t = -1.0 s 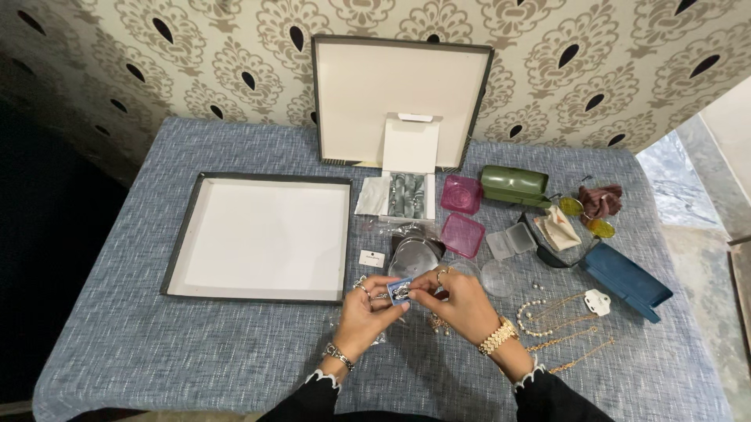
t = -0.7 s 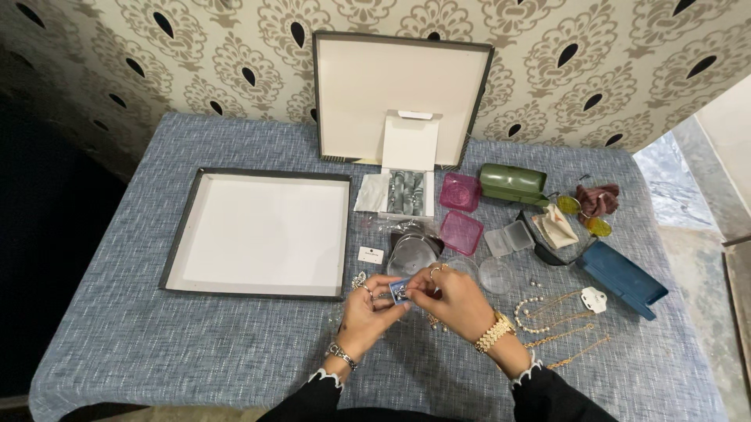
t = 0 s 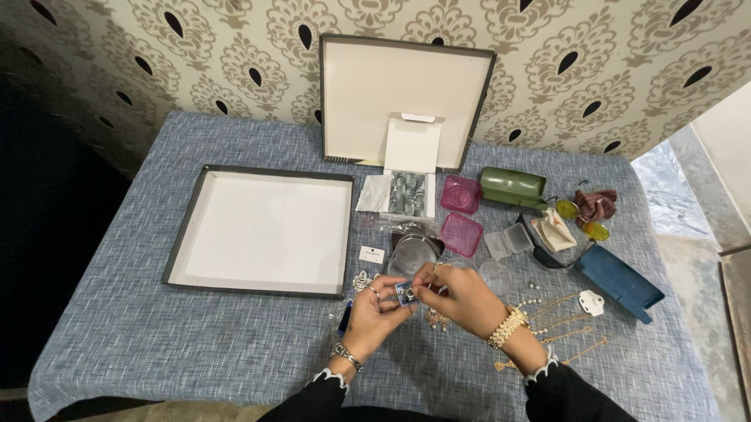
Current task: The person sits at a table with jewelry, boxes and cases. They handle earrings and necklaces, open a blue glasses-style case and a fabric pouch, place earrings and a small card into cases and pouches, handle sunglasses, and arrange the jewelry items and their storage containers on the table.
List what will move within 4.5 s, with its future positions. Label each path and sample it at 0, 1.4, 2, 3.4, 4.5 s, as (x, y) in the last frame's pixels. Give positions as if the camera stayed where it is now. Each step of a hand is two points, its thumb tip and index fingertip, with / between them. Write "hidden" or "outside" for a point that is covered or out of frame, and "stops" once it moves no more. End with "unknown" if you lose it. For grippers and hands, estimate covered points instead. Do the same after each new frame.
small blue ring box: (406, 293) (407, 284) (407, 277) (418, 244) (421, 251)
ring with black stone: (411, 291) (420, 275) (438, 256) (431, 274) (428, 280)
silver heart ring: (404, 294) (407, 283) (407, 276) (416, 245) (419, 251)
left hand: (413, 308)/(408, 282) (414, 297)/(405, 273) (413, 290)/(405, 268) (401, 249)/(413, 236) (403, 251)/(416, 238)
right hand: (415, 291)/(416, 283) (429, 276)/(418, 266) (448, 259)/(438, 249) (442, 275)/(433, 265) (449, 259)/(443, 252)

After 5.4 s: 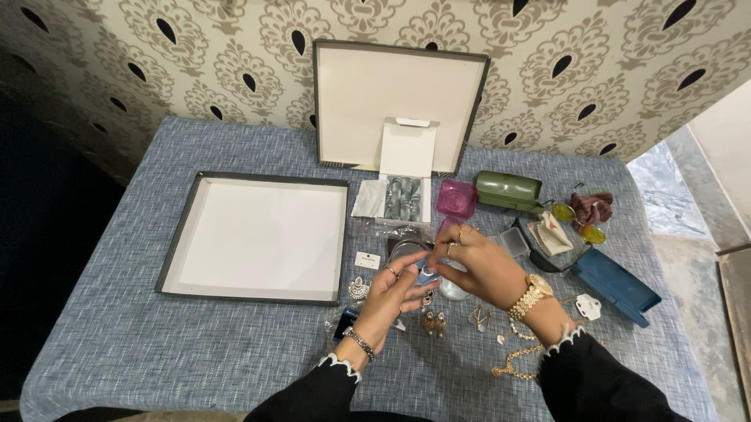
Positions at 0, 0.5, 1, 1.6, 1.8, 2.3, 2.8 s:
small blue ring box: (425, 273) (421, 265) (420, 279) (419, 331) (412, 339) stops
ring with black stone: (427, 300) (421, 296) (416, 311) (405, 351) (399, 356) (406, 335) (414, 309)
silver heart ring: (427, 270) (442, 250) (448, 272) (436, 326) (432, 335) (424, 334) (436, 292)
left hand: (412, 266)/(427, 255) (404, 264)/(420, 254) (405, 281)/(413, 274) (408, 326)/(411, 324) (403, 333)/(404, 330) (397, 333)/(394, 329) (394, 272)/(414, 279)
right hand: (437, 272)/(434, 263) (456, 257)/(455, 252) (458, 274)/(444, 264) (446, 328)/(435, 327) (442, 341)/(430, 335) (430, 335)/(427, 335) (448, 298)/(440, 291)

